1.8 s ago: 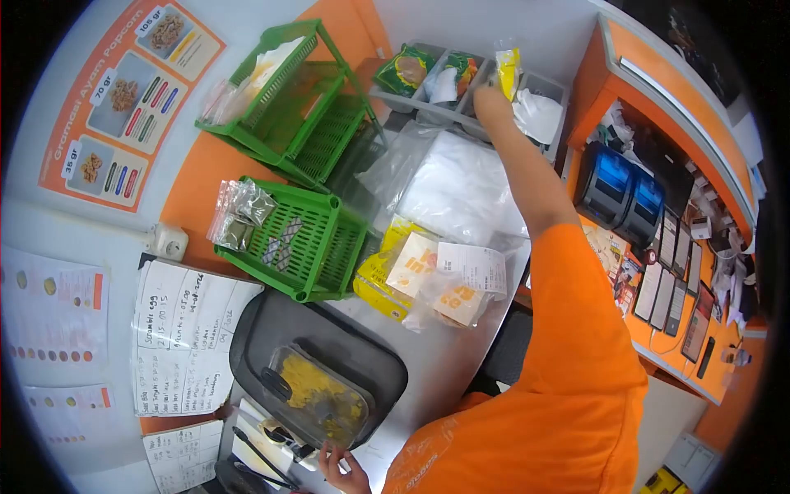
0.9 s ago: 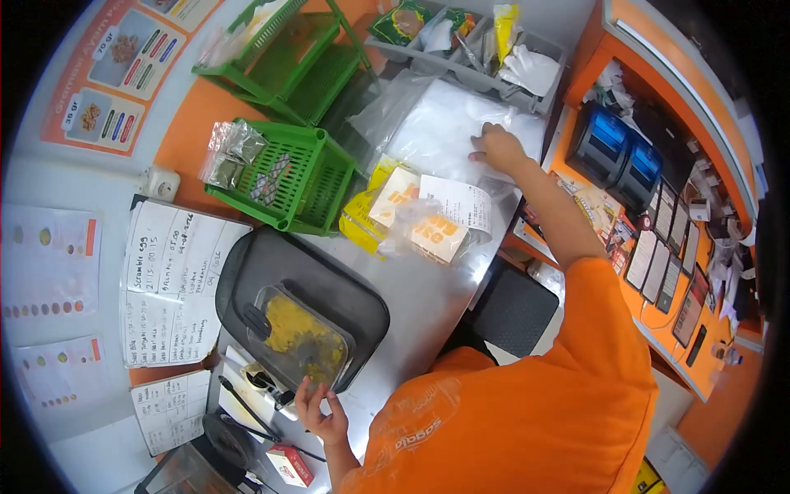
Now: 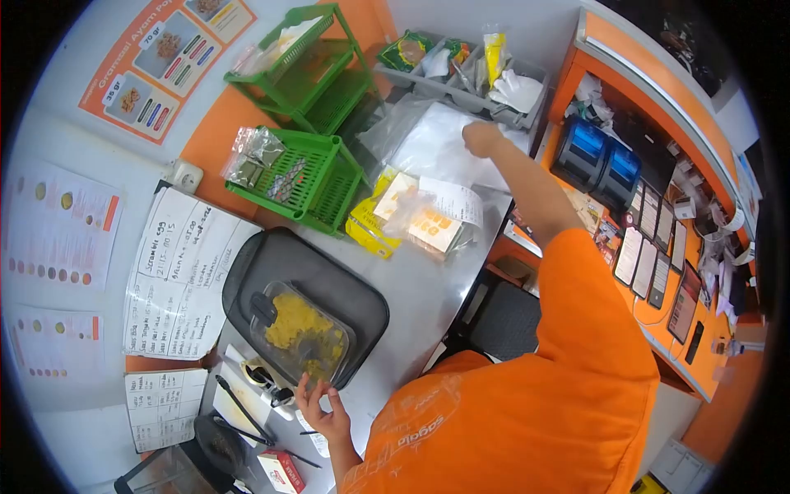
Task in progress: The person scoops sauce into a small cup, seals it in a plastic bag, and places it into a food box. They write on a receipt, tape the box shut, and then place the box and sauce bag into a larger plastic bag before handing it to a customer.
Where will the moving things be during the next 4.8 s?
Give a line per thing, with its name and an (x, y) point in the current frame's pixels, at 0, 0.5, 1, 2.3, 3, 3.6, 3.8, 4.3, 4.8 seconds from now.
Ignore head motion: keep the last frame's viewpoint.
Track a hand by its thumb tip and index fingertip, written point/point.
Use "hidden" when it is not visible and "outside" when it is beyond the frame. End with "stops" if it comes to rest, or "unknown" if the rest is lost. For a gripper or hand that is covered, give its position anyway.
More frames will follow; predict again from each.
clear plastic bag: (449, 146) (456, 139) (416, 60) (343, 263) (450, 177) (447, 169) (430, 178) (433, 175) (448, 156)
clear plastic bag: hidden hidden (472, 87) (499, 139) (493, 138) stops
left hand: (331, 386)/(323, 380) (329, 385)/(318, 375) (348, 334)/(324, 307) (330, 199)/(333, 184) (444, 149)/(436, 144) (439, 141)/(432, 136) (438, 141)/(432, 134) (446, 131)/(435, 117) (434, 142)/(420, 119)
right hand: (467, 145)/(471, 139) (459, 118)/(464, 110) (421, 51)/(427, 20) (486, 160)/(485, 144) (475, 160)/(468, 152) (473, 151)/(472, 144) (444, 161)/(440, 158) (444, 147)/(437, 145) (510, 87)/(525, 90)

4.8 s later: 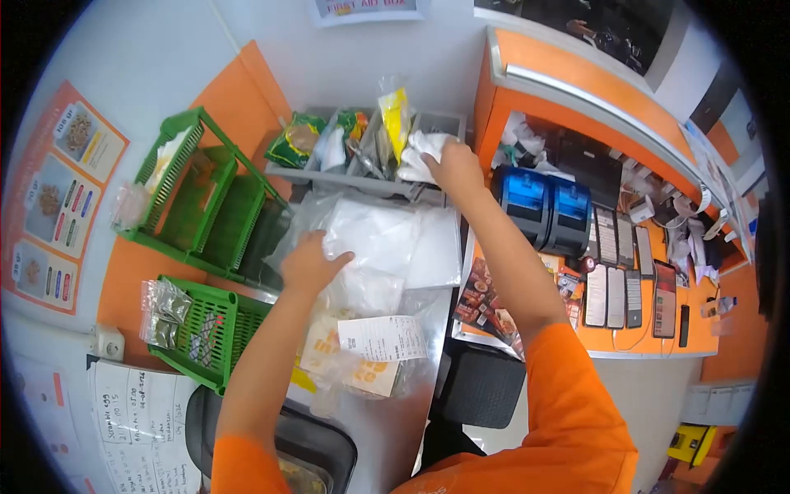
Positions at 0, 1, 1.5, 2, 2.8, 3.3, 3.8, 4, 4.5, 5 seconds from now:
clear plastic bag: (368, 259) outside outside outside outside outside outside outside outside hidden
left hand: (344, 261)/(322, 235) outside unknown
right hand: (421, 163)/(439, 159) outside outside outside outside outside outside outside outside unknown

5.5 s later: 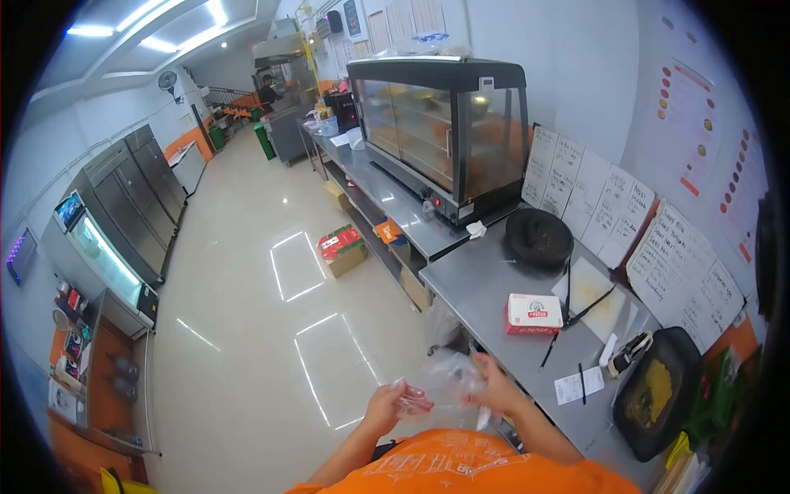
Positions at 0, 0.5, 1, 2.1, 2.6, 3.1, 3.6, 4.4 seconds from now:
clear plastic bag: (444, 385) (429, 391) (433, 388) (409, 347) (420, 419) (401, 418) (447, 371) (497, 263)
left hand: (408, 383)/(419, 383) (351, 373)/(379, 372) (380, 393)/(382, 380) (328, 361)/(325, 358) (377, 411)/(388, 411) (380, 441)/(394, 410) (361, 388)/(370, 374) (469, 274)/(459, 243)
right hand: (461, 392)/(476, 355) (479, 382)/(479, 372) (480, 382)/(482, 374) (495, 347)/(487, 322) (465, 408)/(480, 402) (428, 413)/(420, 402) (510, 347)/(493, 325) (531, 280)/(542, 263)

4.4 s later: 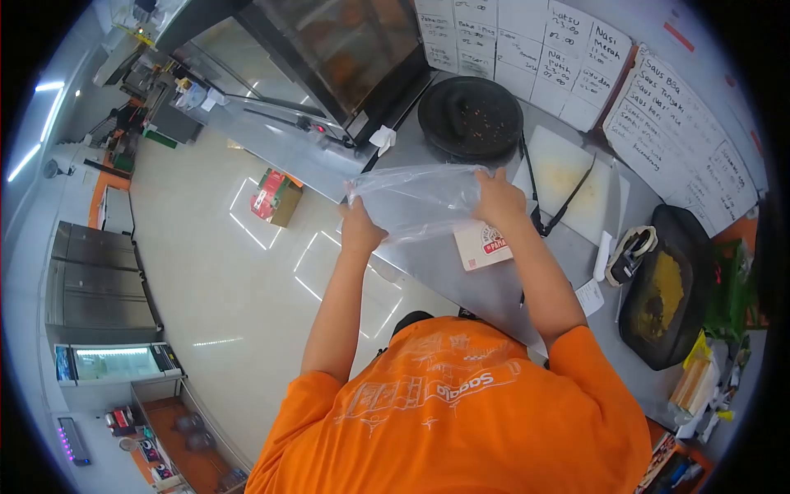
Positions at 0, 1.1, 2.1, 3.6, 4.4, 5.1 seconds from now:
clear plastic bag: (417, 201) (410, 192) (424, 186) (458, 204) (491, 226) (482, 226)
red and white food box: (485, 245) (485, 245) (390, 200) (450, 221) (450, 221) (467, 248)
left hand: (385, 231)/(355, 194) (375, 221)/(376, 179) (376, 220)/(390, 185) (376, 180)/(375, 161) (469, 220)/(453, 171) (494, 250)/(493, 230)
right hand: (474, 210)/(484, 175) (393, 195)/(390, 181) (376, 222)/(386, 164) (534, 203)/(534, 196) (464, 239)/(496, 179) (455, 185)/(440, 173)

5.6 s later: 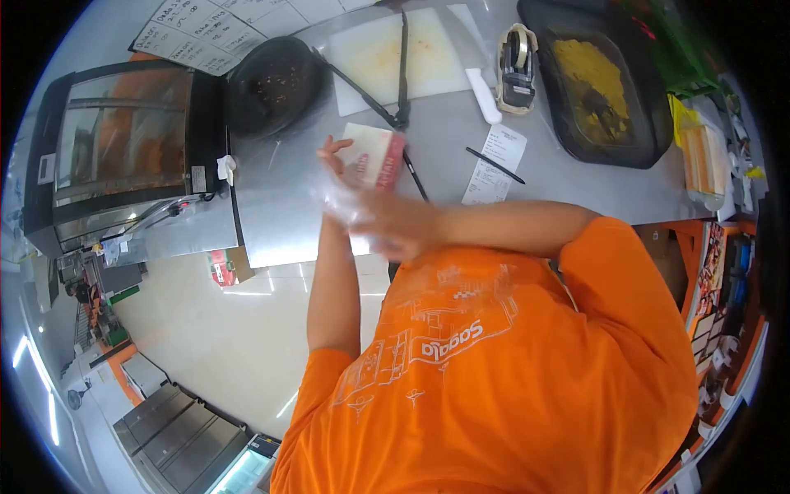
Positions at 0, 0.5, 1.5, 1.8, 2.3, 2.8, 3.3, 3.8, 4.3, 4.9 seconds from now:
clear plastic bag: (354, 179) (276, 211) (327, 220) (333, 220) (348, 207) (328, 223) (336, 223) (333, 229) stops
red and white food box: (370, 161) (295, 180) (349, 209) (354, 209) (366, 202) (371, 195) (373, 193) (375, 191) (376, 189) (369, 195)
thin white zip tie: hidden hidden (557, 135) (555, 142) (410, 198) (341, 230) (350, 229) (348, 236) (350, 224) (353, 212)
left hand: (337, 157)/(349, 153) (218, 167)/(258, 149) (316, 212)/(314, 208) (324, 212)/(316, 207) (336, 222)/(327, 208) (340, 229)/(339, 222) (348, 237)/(343, 228) (336, 239)/(320, 231) (345, 221)/(340, 221) (340, 220)/(345, 222)
right hand: (377, 238)/(352, 227) (346, 219)/(329, 184) (557, 148)/(560, 151) (558, 152)/(561, 153) (420, 196)/(408, 195) (346, 227)/(347, 221) (352, 225)/(346, 221) (351, 225)/(348, 222) (350, 226)/(344, 224) (350, 207)/(348, 188)

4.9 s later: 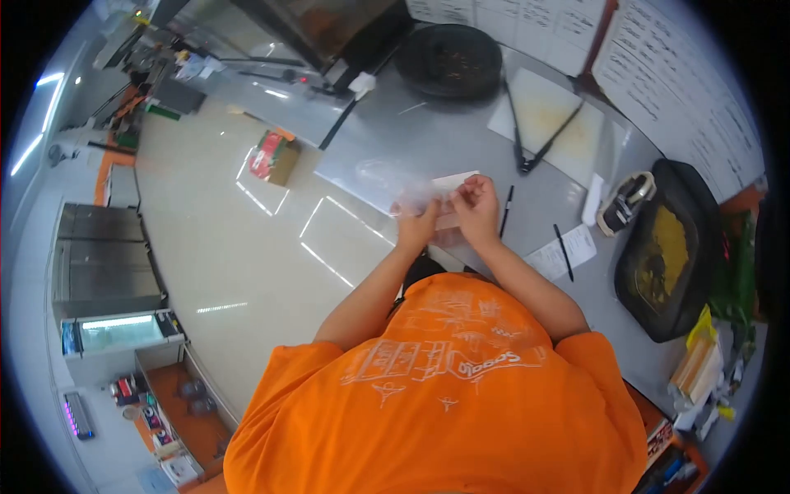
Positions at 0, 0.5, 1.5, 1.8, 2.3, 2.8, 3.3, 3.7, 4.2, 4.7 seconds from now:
clear plastic bag: (426, 198) (437, 201) (431, 204) (439, 204) (429, 193) (441, 222) (436, 222) (444, 222) (437, 215) (437, 225)
thin white zip tie: (452, 198) (450, 194) (450, 208) (457, 207) (452, 207) (471, 188) hidden hidden hidden hidden
left hand: (438, 195)/(437, 199) (436, 196)/(426, 193) (443, 207)/(437, 194) (448, 212)/(441, 196) (444, 212)/(440, 202) (444, 225)/(440, 210) (444, 231)/(438, 205) (450, 229)/(444, 212) (449, 254)/(441, 204) (449, 204)/(454, 224)
right hand: (454, 192)/(464, 178) (453, 193)/(464, 180) (452, 204)/(453, 199) (457, 202)/(459, 197) (454, 214)/(456, 204) (479, 193)/(484, 185) (553, 218)/(555, 212) (478, 154)/(481, 148) (571, 252)/(580, 241) (579, 266)/(605, 255)

